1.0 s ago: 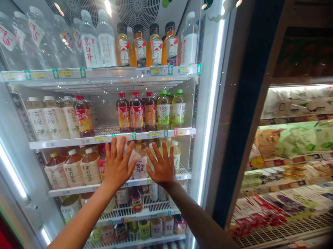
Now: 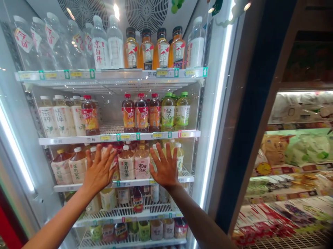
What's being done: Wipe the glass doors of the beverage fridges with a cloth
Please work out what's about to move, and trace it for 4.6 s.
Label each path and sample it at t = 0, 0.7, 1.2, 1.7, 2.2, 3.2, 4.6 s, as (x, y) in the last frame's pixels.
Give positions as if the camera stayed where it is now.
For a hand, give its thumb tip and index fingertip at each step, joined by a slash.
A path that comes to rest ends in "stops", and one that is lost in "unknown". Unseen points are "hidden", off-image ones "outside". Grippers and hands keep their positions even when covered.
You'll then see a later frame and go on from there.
white wiping cloth: (104, 160) (113, 162) (80, 158) (69, 155) (50, 162) (114, 161) (124, 162)
left hand: (122, 166)/(122, 151) (125, 165)/(129, 152) (99, 162)/(100, 149) (80, 163)/(75, 149) (64, 167)/(64, 154) (118, 165)/(126, 152) (126, 166)/(136, 154)
right hand: (151, 162)/(152, 149) (151, 162)/(148, 151) (120, 163)/(115, 150) (116, 163)/(112, 150) (116, 164)/(110, 153) (149, 159)/(147, 148) (153, 163)/(158, 151)

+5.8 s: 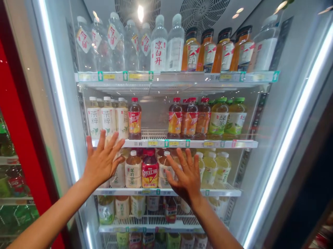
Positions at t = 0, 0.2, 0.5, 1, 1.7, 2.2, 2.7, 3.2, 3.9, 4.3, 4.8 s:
white wiping cloth: (110, 155) (116, 168) (116, 168) (126, 162) (180, 168) (227, 148) (237, 151) (231, 152) (161, 150) (160, 136) (156, 167)
left hand: (126, 165)/(128, 150) (124, 171)/(128, 157) (122, 174)/(127, 159) (131, 174)/(139, 160) (182, 175)/(198, 163) (232, 165)/(254, 150) (230, 168)/(251, 143) (149, 161)/(155, 144) (117, 161)/(115, 146) (113, 159)/(111, 144) (129, 171)/(129, 157)
right hand: (168, 167)/(168, 156) (168, 168)/(167, 156) (167, 168)/(167, 157) (168, 168)/(167, 157) (208, 173)/(218, 160) (249, 185)/(267, 172) (245, 168)/(262, 152) (207, 158)/(216, 144) (141, 173)/(141, 154) (131, 164)/(133, 142) (150, 179)/(152, 159)

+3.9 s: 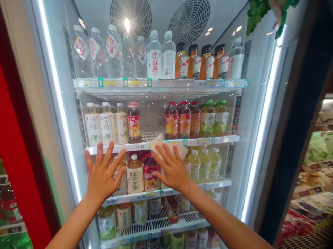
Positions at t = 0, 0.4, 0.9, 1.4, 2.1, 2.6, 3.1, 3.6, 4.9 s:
white wiping cloth: (166, 149) (165, 136) (163, 167) (221, 179) (237, 184) (216, 184) (169, 185) (170, 177) (236, 176)
left hand: (124, 165)/(124, 149) (120, 163)/(119, 147) (136, 174)/(139, 159) (176, 191)/(184, 177) (181, 196)/(185, 182) (153, 195)/(153, 181) (127, 197)/(124, 183) (115, 199)/(109, 185) (196, 186)/(201, 171)
right hand: (149, 175)/(148, 155) (139, 166)/(141, 144) (157, 179)/(159, 159) (200, 189)/(208, 175) (215, 191)/(226, 178) (194, 190)/(207, 176) (156, 194)/(165, 178) (144, 190)/(154, 176) (210, 182)/(224, 167)

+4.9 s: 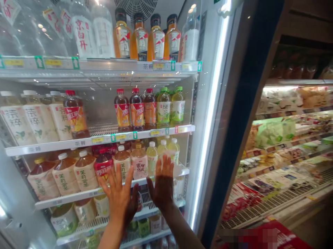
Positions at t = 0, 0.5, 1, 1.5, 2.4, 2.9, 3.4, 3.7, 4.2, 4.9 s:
white wiping cloth: (171, 170) (182, 180) (156, 177) (125, 163) (76, 165) (95, 162) (136, 172) (172, 180) (156, 195) (121, 176)
left hand: (134, 182)/(131, 168) (146, 183)/(147, 168) (127, 184)/(123, 170) (92, 187)/(81, 174) (45, 197)/(27, 184) (62, 194)/(45, 181) (104, 185)/(97, 173) (125, 185)/(123, 172) (119, 203)/(115, 190) (89, 199)/(80, 188)
right hand: (149, 177)/(159, 162) (166, 180)/(178, 166) (139, 184)/(147, 169) (105, 183)/(112, 166) (55, 193)/(56, 174) (73, 186)/(72, 168) (123, 186)/(131, 168) (154, 188)/(166, 175) (145, 203)/(152, 188) (99, 199)/(107, 180)

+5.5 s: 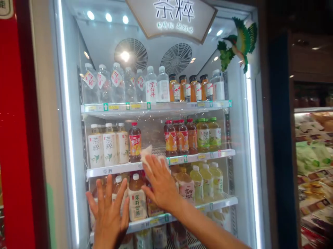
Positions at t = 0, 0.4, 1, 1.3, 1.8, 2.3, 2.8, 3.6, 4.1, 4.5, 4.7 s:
white wiping cloth: (152, 159) (167, 134) (196, 157) (226, 153) (229, 181) (227, 205) (200, 207) (152, 209) (152, 204) (183, 211) (170, 234)
left hand: (127, 197)/(125, 181) (130, 173)/(128, 156) (179, 171)/(182, 152) (209, 170)/(216, 150) (217, 186)/(223, 168) (197, 228)/(202, 208) (168, 240)/(169, 219) (124, 246)/(126, 226) (119, 245)/(118, 227) (122, 245)/(121, 226) outside/(134, 230)
right hand: (140, 185)/(140, 163) (152, 167)/(154, 145) (196, 178)/(201, 153) (217, 175)/(227, 153) (226, 206)/(225, 177) (217, 225)/(224, 206) (189, 232)/(196, 212) (140, 238)/(140, 216) (134, 231)/(133, 212) (162, 228)/(167, 212) outside/(165, 234)

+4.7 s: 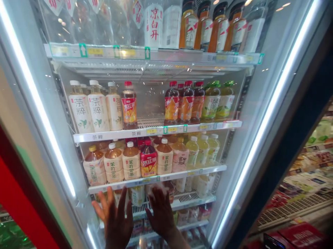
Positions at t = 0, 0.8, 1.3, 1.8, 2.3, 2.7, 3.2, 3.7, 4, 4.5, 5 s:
white wiping cloth: (159, 192) (213, 180) (234, 143) (195, 147) (203, 122) (172, 115) (143, 129) (225, 94) (219, 128) (286, 110) (212, 119)
left hand: (126, 202)/(124, 189) (169, 202)/(174, 190) (181, 162)/(190, 145) (164, 162)/(169, 145) unknown
right hand: (154, 204)/(155, 192) (198, 194)/(207, 179) (208, 161)/(228, 142) (183, 164)/(195, 141) (165, 153)/(184, 129) (135, 151)/(148, 121) (135, 150)/(138, 116) (188, 131)/(209, 103) (208, 148)/(225, 123) (235, 137)/(266, 116) (193, 141)/(211, 111)

